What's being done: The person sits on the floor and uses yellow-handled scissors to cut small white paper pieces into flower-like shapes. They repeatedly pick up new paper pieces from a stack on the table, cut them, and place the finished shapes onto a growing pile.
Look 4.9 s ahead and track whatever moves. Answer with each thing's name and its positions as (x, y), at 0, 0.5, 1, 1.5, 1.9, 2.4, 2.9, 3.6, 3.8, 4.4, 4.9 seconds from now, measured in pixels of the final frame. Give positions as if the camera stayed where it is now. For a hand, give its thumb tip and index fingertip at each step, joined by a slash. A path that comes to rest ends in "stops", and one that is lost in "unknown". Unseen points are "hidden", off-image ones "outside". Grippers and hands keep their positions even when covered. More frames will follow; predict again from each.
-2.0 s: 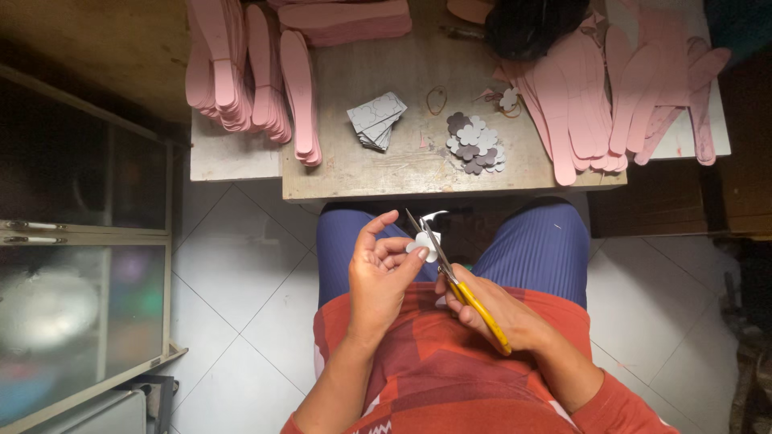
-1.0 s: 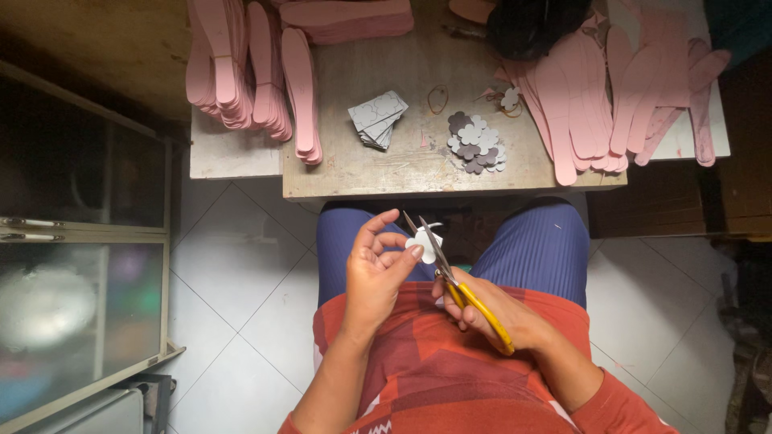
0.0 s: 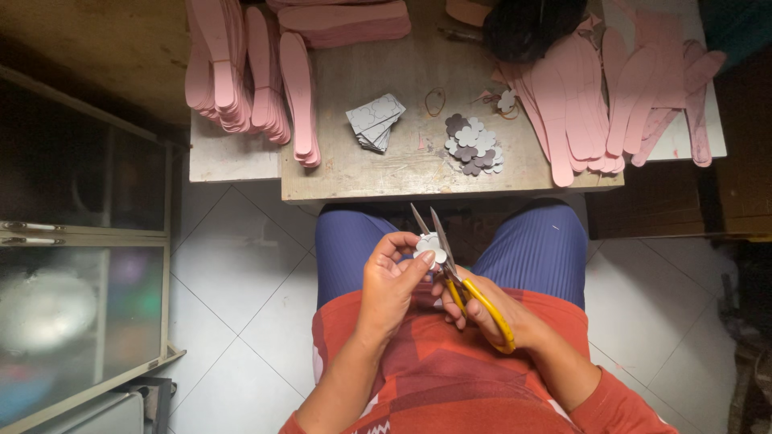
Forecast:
left hand: (428, 255)/(420, 241) (442, 259)/(437, 256) (431, 251)/(428, 242) (433, 257)/(426, 237) (426, 255)/(417, 236) (416, 252)/(408, 231) (433, 255)/(420, 232) (428, 253)/(414, 228) (423, 251)/(409, 227) stops
right hand: (472, 307)/(434, 291) (467, 308)/(431, 254) (462, 307)/(437, 285) (461, 313)/(436, 254) (461, 312)/(441, 288) (459, 314)/(455, 306) (457, 310)/(434, 271) (465, 310)/(452, 294) (466, 309)/(455, 299) (464, 308)/(445, 291) (462, 310)/(451, 294)

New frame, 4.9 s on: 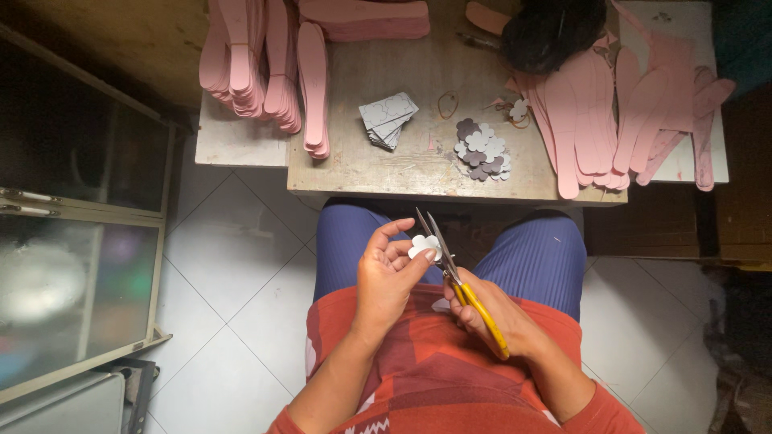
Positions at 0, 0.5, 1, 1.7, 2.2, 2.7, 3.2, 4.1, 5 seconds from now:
white paper flower: (425, 248) (424, 250) (419, 244) (423, 244) (434, 253) (439, 259) (424, 251) (423, 256) (429, 254)
left hand: (430, 254)/(412, 222) (431, 256)/(414, 223) (417, 249)/(395, 211) (420, 248)/(403, 215) (435, 258)/(428, 242) (441, 261)/(438, 255) (424, 252)/(422, 241) (428, 253)/(419, 244) (430, 251)/(426, 247)
right hand: (461, 312)/(449, 296) (461, 316)/(449, 299) (459, 316)/(459, 307) (473, 316)/(437, 301) (471, 310)/(430, 278) (467, 311)/(431, 265) (464, 311)/(433, 296) (460, 311)/(425, 295) (454, 304)/(426, 265)

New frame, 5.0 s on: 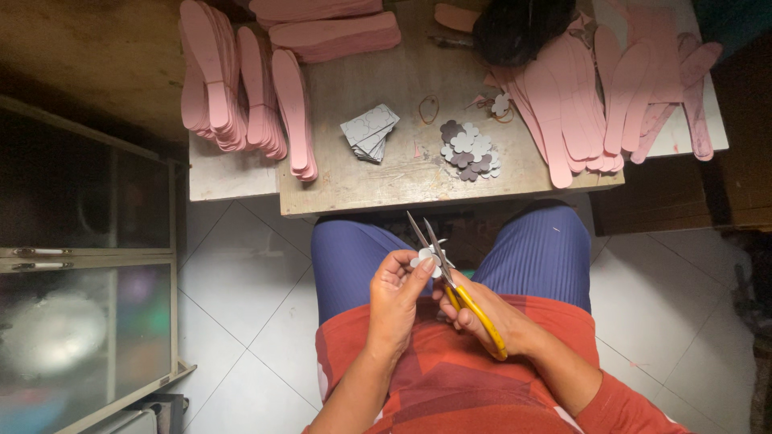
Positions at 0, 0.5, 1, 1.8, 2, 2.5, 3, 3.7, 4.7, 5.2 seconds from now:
white paper flower: (428, 262) (413, 251) (422, 262) (420, 260) (418, 259) (431, 262) (434, 263) (438, 264) (432, 269) (433, 270)
left hand: (429, 259)/(425, 255) (413, 258)/(391, 226) (418, 270)/(394, 225) (414, 267)/(387, 221) (411, 263)/(392, 224) (432, 269)/(414, 236) (433, 263)/(422, 246) (437, 263)/(430, 253) (429, 269)/(425, 254) (431, 270)/(429, 256)
right hand: (455, 313)/(426, 273) (452, 328)/(430, 296) (457, 328)/(429, 299) (456, 332)/(454, 310) (465, 326)/(439, 312) (469, 315)/(426, 295) (460, 315)/(422, 287) (452, 318)/(429, 260) (454, 321)/(445, 286) (462, 321)/(449, 290)

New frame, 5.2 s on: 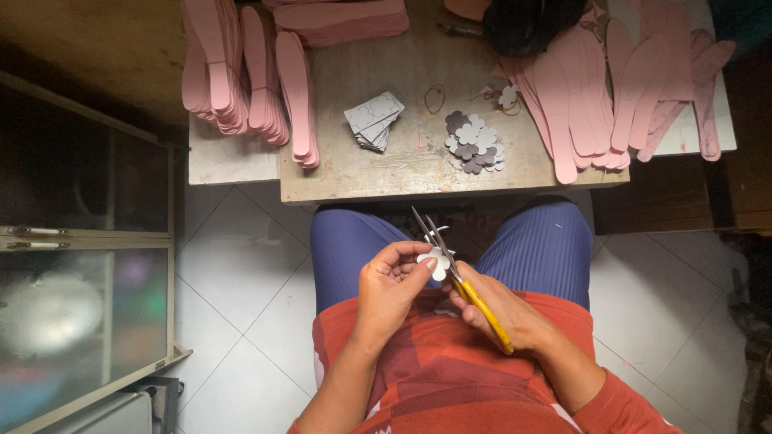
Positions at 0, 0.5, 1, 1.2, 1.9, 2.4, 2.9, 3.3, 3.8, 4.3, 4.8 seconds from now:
yellow-handled scissors: (461, 282) (461, 283) (462, 279) (464, 268) (475, 267) (443, 291) (452, 270) (474, 255) (467, 263) (470, 270) (471, 274)
white paper flower: (433, 263) (427, 260) (422, 258) (421, 251) (468, 135) hidden hidden hidden hidden hidden hidden
white paper with traced flower outlines: (373, 111) (373, 111) (373, 111) (373, 111) (373, 111) (372, 112) (375, 92) (437, 169) (451, 214) (455, 218) (457, 221)
left hand: (431, 262)/(429, 248) (423, 258)/(421, 242) (417, 254)/(415, 238) (414, 246)/(411, 231) (447, 117)/(422, 91) (377, 115)/(340, 94) (373, 98)/(354, 71) (422, 174)/(421, 161) (445, 226)/(441, 209) (447, 230)/(444, 213) (448, 232)/(445, 216)
right hand: (461, 314)/(448, 283) (457, 316)/(453, 292) (467, 307)/(457, 298) (467, 292)/(446, 281) (481, 291)/(456, 277) (439, 310)/(461, 293) (444, 286)/(467, 272) (471, 277)/(452, 257) (461, 280)/(449, 270) (470, 298)/(450, 271) (470, 302)/(452, 274)

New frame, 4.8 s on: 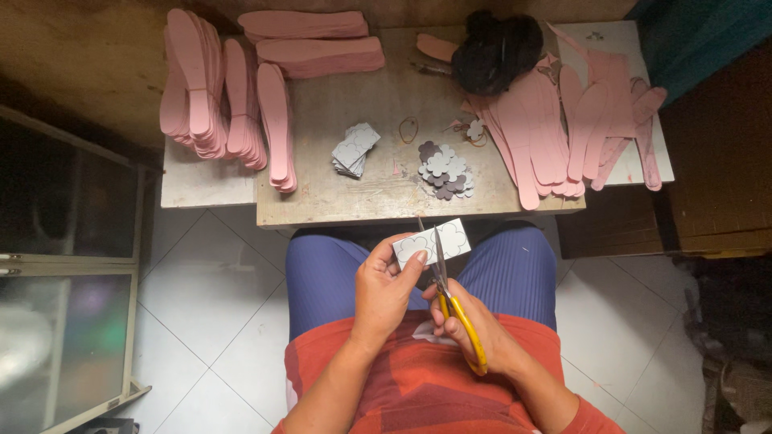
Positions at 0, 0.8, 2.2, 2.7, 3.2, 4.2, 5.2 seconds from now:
yellow-handled scissors: (445, 295) (446, 293) (416, 217) (403, 196) (416, 243) (447, 278) (446, 278)
white paper with traced flower outlines: (431, 244) (429, 240) (383, 187) (376, 177) (387, 208) (412, 250) (410, 243)
small white paper square: hidden hidden (418, 177) (398, 174) (378, 172) stops
left hand: (422, 255)/(419, 239) (419, 252)/(416, 235) (392, 177)/(388, 167) (389, 154)/(386, 148) (396, 205)/(388, 187) (418, 250)/(410, 229) (417, 247)/(400, 224)
right hand: (443, 322)/(427, 296) (451, 327)/(434, 302) (398, 225)/(413, 239) (378, 184)/(391, 216) (409, 251)/(399, 253) (450, 306)/(433, 288) (442, 305)/(441, 296)

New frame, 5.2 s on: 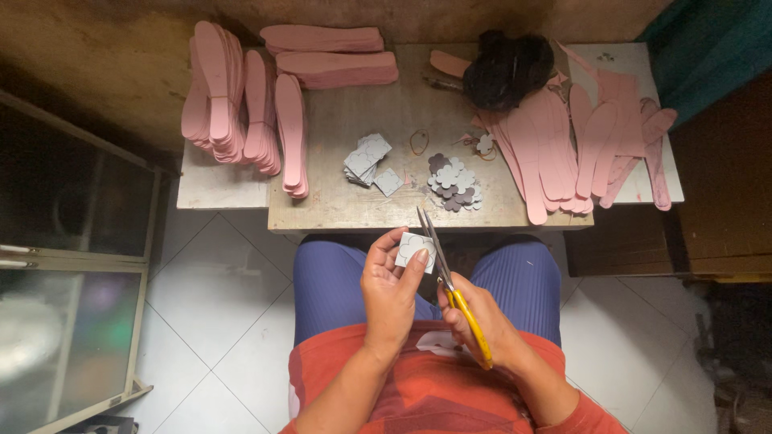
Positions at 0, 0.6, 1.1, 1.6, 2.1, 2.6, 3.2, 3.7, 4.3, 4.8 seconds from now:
white paper with traced flower outlines: (416, 252) (422, 259) (414, 254) (420, 250) (422, 251) (419, 248) (423, 254) (419, 253) (429, 257) (447, 261)
left hand: (423, 256)/(407, 232) (432, 262)/(417, 235) (422, 258)/(409, 232) (431, 260)/(411, 229) (430, 264)/(410, 230) (422, 259)/(403, 228) (424, 263)/(413, 233) (413, 259)/(395, 225) (427, 264)/(411, 245) (440, 272)/(428, 268)
right hand: (446, 315)/(445, 306) (457, 315)/(436, 295) (450, 319)/(446, 308) (451, 311)/(441, 299) (459, 317)/(444, 302) (450, 317)/(448, 306) (448, 321)/(450, 304) (444, 325)/(454, 312) (471, 312)/(426, 284) (470, 313)/(435, 262)

